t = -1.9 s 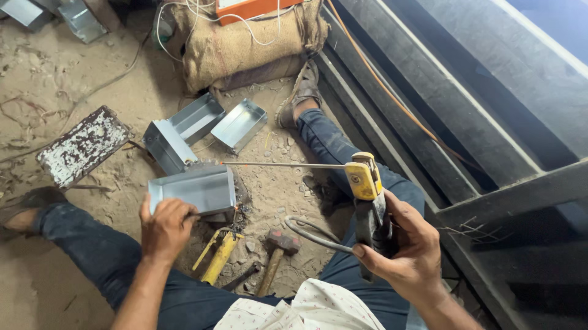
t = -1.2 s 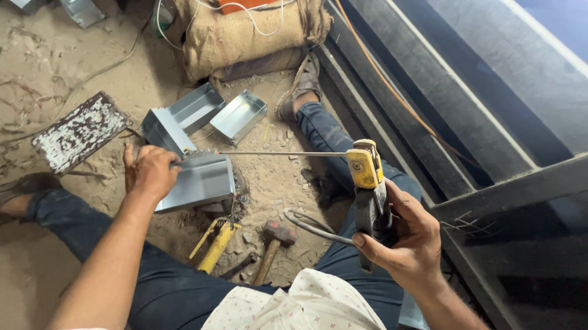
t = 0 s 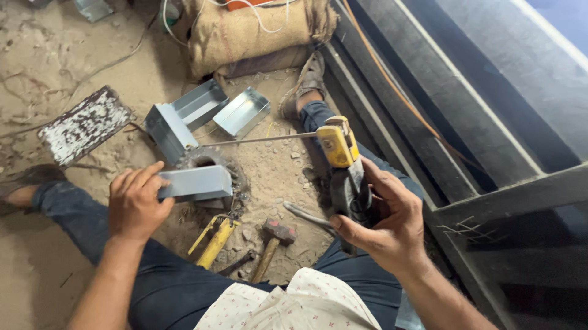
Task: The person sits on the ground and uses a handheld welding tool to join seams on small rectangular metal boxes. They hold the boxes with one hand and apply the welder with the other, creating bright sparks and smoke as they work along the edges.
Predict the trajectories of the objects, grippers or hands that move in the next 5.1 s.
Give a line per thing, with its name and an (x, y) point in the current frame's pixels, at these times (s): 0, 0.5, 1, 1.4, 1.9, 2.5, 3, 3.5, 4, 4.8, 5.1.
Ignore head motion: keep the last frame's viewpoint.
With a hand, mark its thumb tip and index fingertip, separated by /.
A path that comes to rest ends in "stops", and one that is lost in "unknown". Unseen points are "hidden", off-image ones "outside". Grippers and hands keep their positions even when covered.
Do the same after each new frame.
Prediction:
yellow and black welding electrode holder with rod: (346, 171) (344, 179) (354, 181) (365, 187) (375, 204) (382, 209) (376, 211) (386, 209) (385, 216) stops
left hand: (170, 194)/(166, 185) (169, 198)/(163, 168) (171, 186)/(167, 157) (174, 186)/(168, 156) (174, 188)/(168, 158) (174, 189)/(168, 158) (180, 189)/(170, 161) stops
right hand: (334, 221)/(354, 159) (335, 227)/(355, 166) (344, 228)/(363, 168) (349, 233)/(371, 175) (360, 250)/(381, 192) (365, 251)/(390, 197) (360, 253)/(383, 199) (369, 254)/(398, 203) (369, 259)/(394, 205) (366, 261)/(388, 206) (371, 260)/(394, 205)

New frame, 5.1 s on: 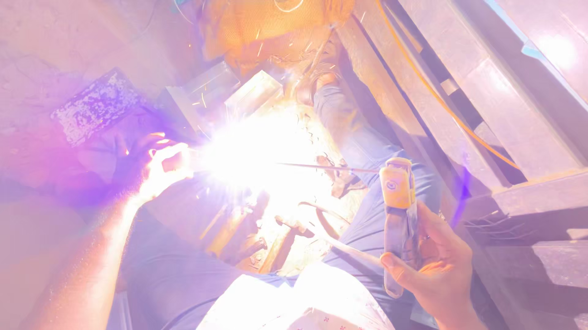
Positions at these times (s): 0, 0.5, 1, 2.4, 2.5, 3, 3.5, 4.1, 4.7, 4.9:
yellow and black welding electrode holder with rod: (399, 213) (419, 212) (405, 218) (403, 217) (403, 216) (402, 216) (419, 210) (396, 212) stops
right hand: (386, 256)/(413, 200) (396, 251)/(430, 198) (387, 262)/(414, 208) (387, 260)/(413, 206) (386, 259)/(413, 205) (389, 261)/(414, 206) (397, 250)/(431, 197) (378, 252)/(406, 198) (379, 253)/(405, 202) (380, 253)/(407, 203)

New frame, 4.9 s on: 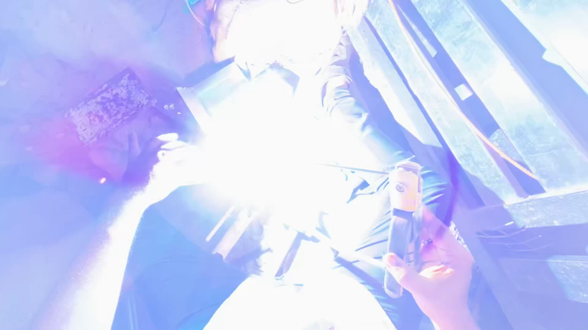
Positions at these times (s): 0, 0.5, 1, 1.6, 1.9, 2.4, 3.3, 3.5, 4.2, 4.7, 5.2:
yellow and black welding electrode holder with rod: (405, 215) (424, 211) (405, 217) (419, 215) (405, 213) (401, 211) (415, 207) (407, 212) (407, 221) (408, 220) (412, 219)
right hand: (389, 256)/(418, 206) (397, 248)/(432, 200) (386, 256)/(416, 204) (397, 251)/(428, 205) (384, 251)/(416, 200) (380, 248)/(411, 198) (389, 244)/(425, 198) (386, 250)/(418, 200) (388, 259)/(418, 210) (392, 259)/(419, 211) (391, 255)/(422, 208)

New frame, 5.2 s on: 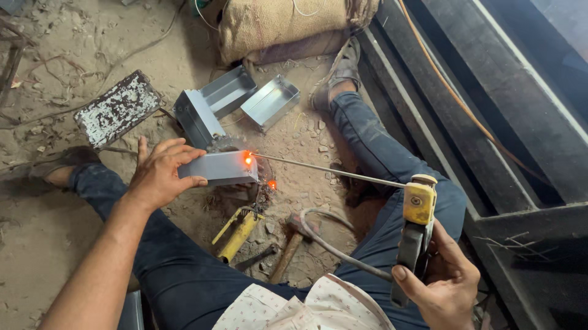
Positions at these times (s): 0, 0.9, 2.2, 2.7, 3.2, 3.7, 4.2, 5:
small rectangular metal box: (217, 169) (220, 185) (211, 176) (217, 173) (213, 173) (216, 165) (213, 170) (213, 172)
yellow and black welding electrode holder with rod: (416, 227) (418, 211) (411, 205) (410, 205) (414, 206) (422, 208) (418, 221) (407, 218)
left hand: (204, 185)/(202, 155) (207, 204)/(199, 165) (204, 175)/(181, 163) (232, 174)/(196, 156) (193, 174)/(226, 164) (214, 180)/(198, 149) (210, 188)/(196, 158) (212, 192)/(197, 160)
right hand: (395, 264)/(426, 216) (416, 233)/(409, 211) (411, 226)/(405, 201) (408, 226)/(404, 201) (412, 224)/(408, 198) (402, 231)/(415, 199) (397, 251)/(427, 202) (388, 243)/(421, 196)

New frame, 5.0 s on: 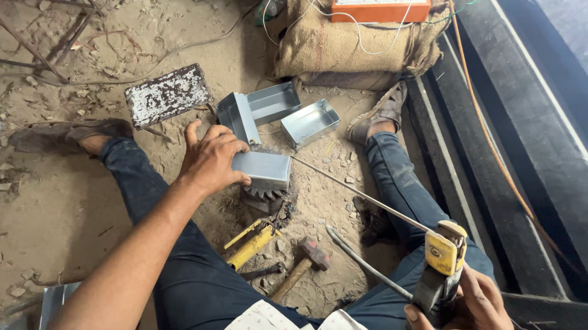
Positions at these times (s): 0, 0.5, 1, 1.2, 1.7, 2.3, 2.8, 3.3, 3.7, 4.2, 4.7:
yellow and black welding electrode holder with rod: (440, 275) (443, 276) (441, 275) (442, 276) (441, 277) (436, 282) (444, 285) (445, 287) (440, 284) (436, 286) (465, 286)
left hand: (249, 187)/(245, 152) (249, 186)/(246, 152) (248, 186)/(244, 153) (262, 165)/(243, 129) (250, 186)/(245, 155) (250, 181)/(246, 158) (249, 185)/(245, 156) (249, 185)/(246, 153) stops
right hand: (414, 293)/(459, 258) (416, 297)/(462, 260) (419, 296)/(453, 255) (433, 299)/(447, 264) (419, 298)/(455, 263) (456, 276)/(429, 271) (420, 312)/(441, 272) (420, 311)/(463, 275) (412, 303)/(456, 268) (402, 317)/(427, 253) (431, 309)/(461, 266)

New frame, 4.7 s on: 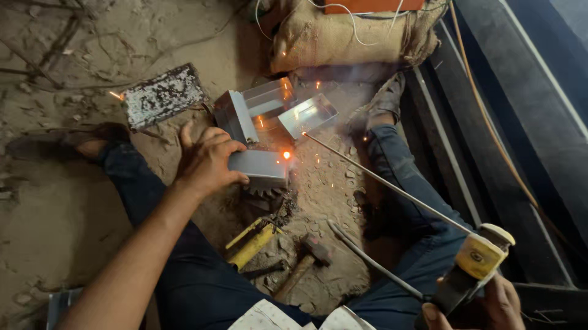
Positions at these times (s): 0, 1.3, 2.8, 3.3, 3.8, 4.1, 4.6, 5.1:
yellow and black welding electrode holder with rod: (469, 277) (435, 292) (446, 296) (443, 296) (444, 300) (468, 300) (447, 287) (462, 286)
left hand: (246, 183)/(240, 151) (244, 177)/(245, 146) (248, 185)/(243, 129) stops
right hand: (435, 301)/(464, 256) (422, 314)/(453, 274) (479, 305)/(474, 286) (467, 313)/(466, 286) (418, 325)/(461, 272) (470, 310)/(487, 279) (451, 313)/(469, 285) (464, 307)/(472, 280)

